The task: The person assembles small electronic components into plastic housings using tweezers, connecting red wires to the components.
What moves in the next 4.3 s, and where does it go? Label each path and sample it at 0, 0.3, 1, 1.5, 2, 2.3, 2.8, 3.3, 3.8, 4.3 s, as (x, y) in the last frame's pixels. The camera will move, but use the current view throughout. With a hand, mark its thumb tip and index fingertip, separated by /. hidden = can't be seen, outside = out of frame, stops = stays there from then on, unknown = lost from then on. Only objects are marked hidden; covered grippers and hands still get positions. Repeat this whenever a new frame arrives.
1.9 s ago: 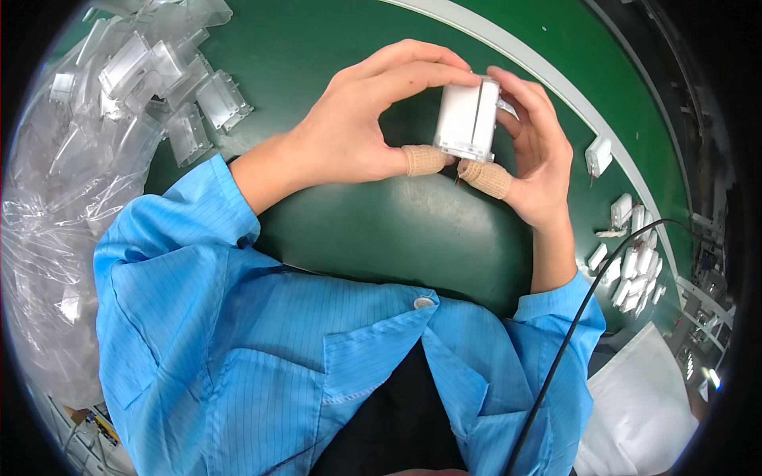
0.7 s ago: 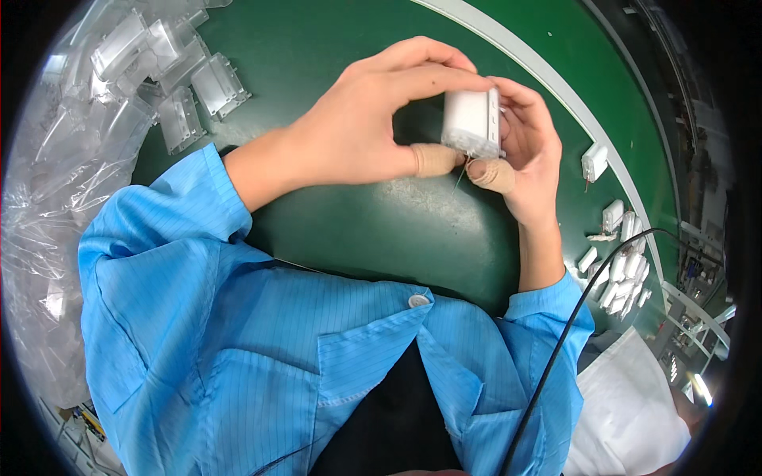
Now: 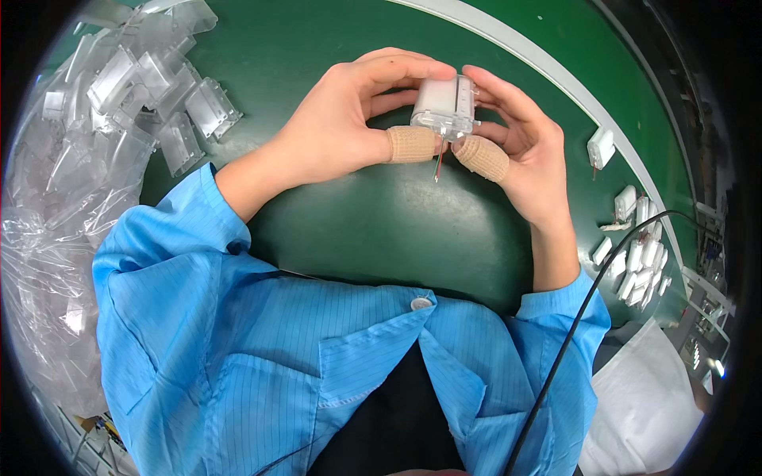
white component in clear housing with red wires: (444, 106) (455, 111) (440, 79) (454, 111) (463, 113) (463, 117) (642, 170) (618, 264) stops
white component with red wires: (600, 146) (600, 146) (600, 146) (600, 146) (600, 146) (600, 146) (600, 146) (600, 146) (600, 146) (591, 121)
left hand: (433, 148)/(456, 75) (441, 153)/(467, 72) (436, 132)/(448, 29) (434, 56)/(449, 121) (443, 128)/(451, 62) (441, 130)/(447, 72) (423, 114)/(413, 22) (413, 115)/(419, 46) (422, 125)/(424, 31) (417, 131)/(434, 55)
right hand: (453, 150)/(464, 69) (451, 154)/(481, 57) (463, 123)/(478, 67) (450, 150)/(469, 69) (463, 130)/(470, 77) (460, 133)/(490, 68) (635, 171)/(651, 159) (637, 229)/(650, 226) (640, 204)/(641, 203) (574, 120)/(604, 125)

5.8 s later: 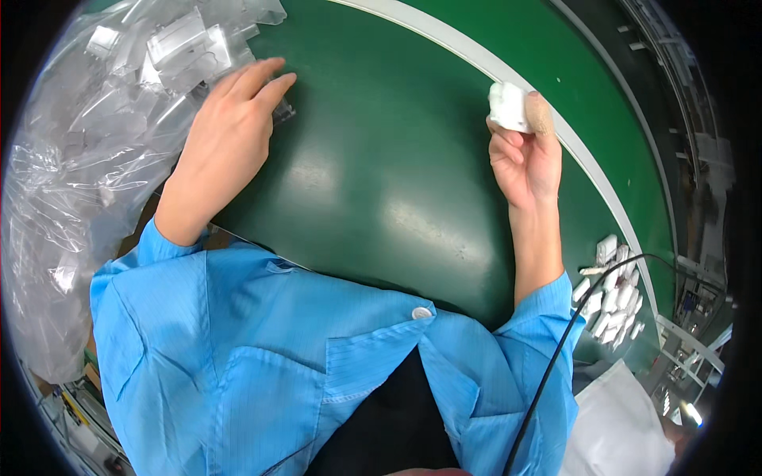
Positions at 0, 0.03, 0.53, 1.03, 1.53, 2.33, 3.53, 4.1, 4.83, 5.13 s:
white component with red wires: (510, 106) (512, 108) (538, 121) (540, 124) (551, 122) (550, 133) (535, 129) (528, 125) (526, 104) (515, 106)
clear plastic housing: (280, 108) (284, 109) (396, 131) (499, 143) (483, 111) (482, 124) (480, 128) (479, 123) (497, 99) (491, 97)
left hand: (263, 104)/(292, 73) (267, 104)/(297, 74) (372, 138)/(420, 101) (477, 162)/(534, 113) (469, 137)/(496, 102) (483, 147)/(498, 116) (480, 140)/(490, 109) (478, 140)/(484, 105) (481, 123)/(488, 85) (487, 129)/(498, 77)
right hand: (536, 104)/(513, 90) (539, 103)/(514, 88) (563, 115)/(535, 100) (564, 123)/(535, 103) (573, 123)/(552, 102) (535, 126)/(542, 103) (530, 125)/(529, 105) (524, 120)/(526, 100) (552, 125)/(542, 101) (538, 127)/(529, 100)

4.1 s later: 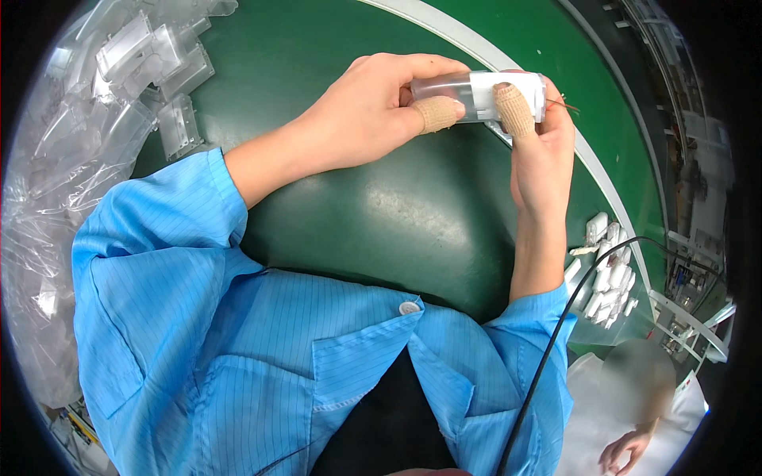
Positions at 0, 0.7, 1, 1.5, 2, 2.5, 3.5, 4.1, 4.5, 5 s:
white component with red wires: (507, 96) (500, 73) (491, 77) (486, 109) (480, 108) (473, 112) (477, 105) (471, 117) (464, 113) (440, 97)
clear plastic housing: (451, 98) (469, 69) (462, 67) (485, 107) (476, 110) (469, 111) (470, 103) (465, 116) (459, 111) (441, 101)
silver tweezers: (502, 136) (502, 136) (502, 136) (502, 136) (502, 136) (502, 136) (579, 118) (551, 115) (561, 117) (553, 152)
left hand: (450, 115)/(456, 78) (452, 96)/(458, 54) (458, 103)/(469, 44) (465, 146)/(491, 72) (462, 126)/(478, 81) (451, 130)/(470, 69) (460, 111)/(472, 74) (457, 126)/(466, 85) (451, 117)/(459, 80) (438, 89)/(448, 78)
right hand: (503, 92)/(504, 70) (535, 96)/(523, 71) (519, 100)/(508, 71) (501, 101)/(468, 81) (445, 136)/(475, 70) (447, 134)/(474, 79) (569, 127)/(562, 108) (545, 120)/(540, 87) (560, 118)/(548, 88) (596, 238)/(598, 231)

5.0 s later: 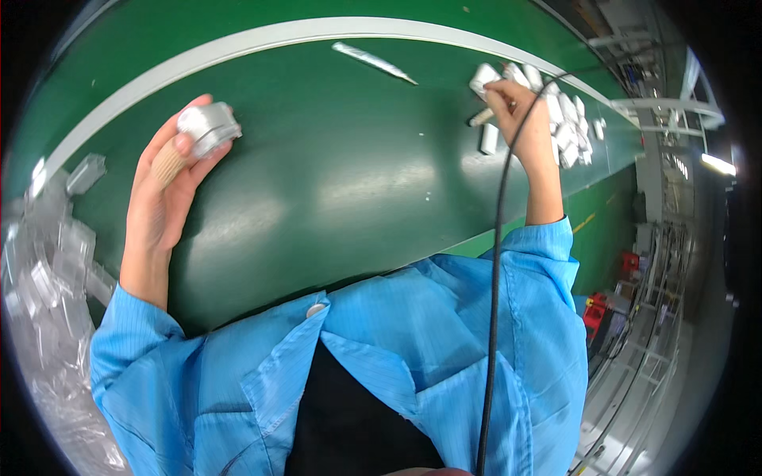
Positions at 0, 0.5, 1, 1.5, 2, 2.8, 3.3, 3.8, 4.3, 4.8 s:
white component with red wires: (207, 126) (230, 120) (243, 119) (230, 113) (231, 115) (229, 117) (235, 112) (229, 116) (189, 108) (200, 112)
clear plastic housing: (211, 127) (231, 121) (239, 121) (227, 116) (227, 119) (226, 120) (233, 116) (229, 120) (190, 110) (201, 113)
tape-wrapped tweezers: (482, 117) (441, 92) (353, 54) (205, 51) (203, 53) (192, 66) (206, 64) (204, 61) (285, 114) (281, 176)
left hand: (185, 132)/(214, 101) (209, 130)/(231, 94) (225, 136)/(230, 94) (213, 131)/(220, 93) (221, 137)/(221, 93) (223, 139)/(218, 92) (222, 135)/(226, 96) (215, 132)/(224, 100) (157, 117)/(202, 84) (158, 119)/(211, 82)
right hand: (491, 95)/(489, 86) (502, 103)/(499, 95) (357, 73)/(343, 57) (232, 62)/(221, 50) (234, 73)/(224, 56) (231, 76)/(226, 55) (229, 100)/(232, 62) (229, 101)/(230, 60) (312, 125)/(316, 119) (216, 139)/(196, 73)

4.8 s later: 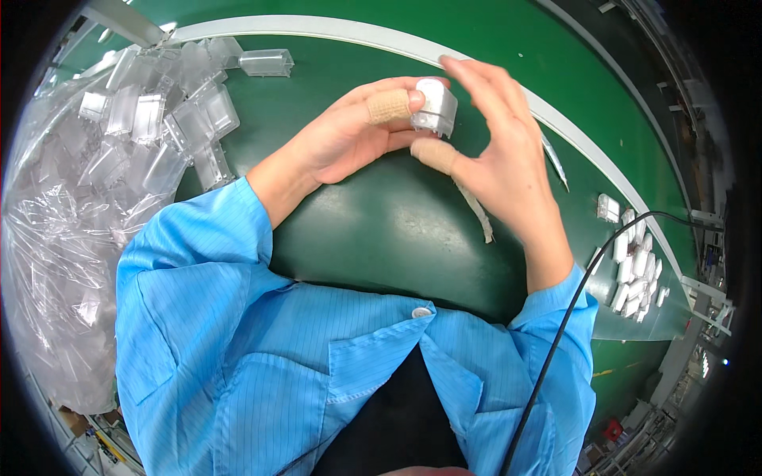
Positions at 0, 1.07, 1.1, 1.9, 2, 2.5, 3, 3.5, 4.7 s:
white component with red wires: (433, 106) (440, 117) (439, 108) (441, 133) (443, 137) (442, 139) (441, 127) (450, 103) (445, 147)
clear plastic housing: (433, 107) (440, 117) (439, 108) (440, 135) (442, 139) (442, 141) (441, 128) (450, 103) (445, 147)
left hand: (410, 85)/(444, 86) (428, 148)/(424, 41) (428, 152)/(418, 36) (419, 170)/(448, 88) (421, 170)/(451, 89) (429, 177)/(450, 93) (406, 107)/(434, 82) (423, 129)/(430, 82) (431, 180)/(454, 99)
right hand: (435, 138)/(455, 76) (428, 157)/(442, 76) (427, 162)/(444, 71) (427, 180)/(451, 91) (429, 181)/(453, 93) (430, 178)/(455, 96) (436, 168)/(447, 94) (432, 150)/(466, 68) (420, 191)/(455, 97)

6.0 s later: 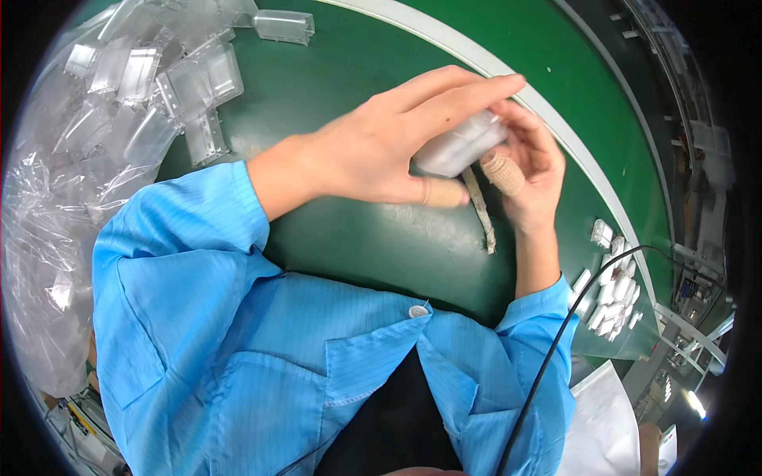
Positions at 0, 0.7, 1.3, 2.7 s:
white component with red wires: (462, 144) (487, 127) (476, 134) (467, 172)
clear plastic housing: (462, 144) (487, 127) (476, 134) (467, 172)
left hand: (466, 193)/(519, 92) (463, 207)/(485, 54) (462, 182)/(494, 87) (453, 192)/(485, 127)
right hand: (481, 162)/(497, 99) (523, 125)/(484, 96) (449, 193)/(511, 82) (437, 210)/(487, 130)

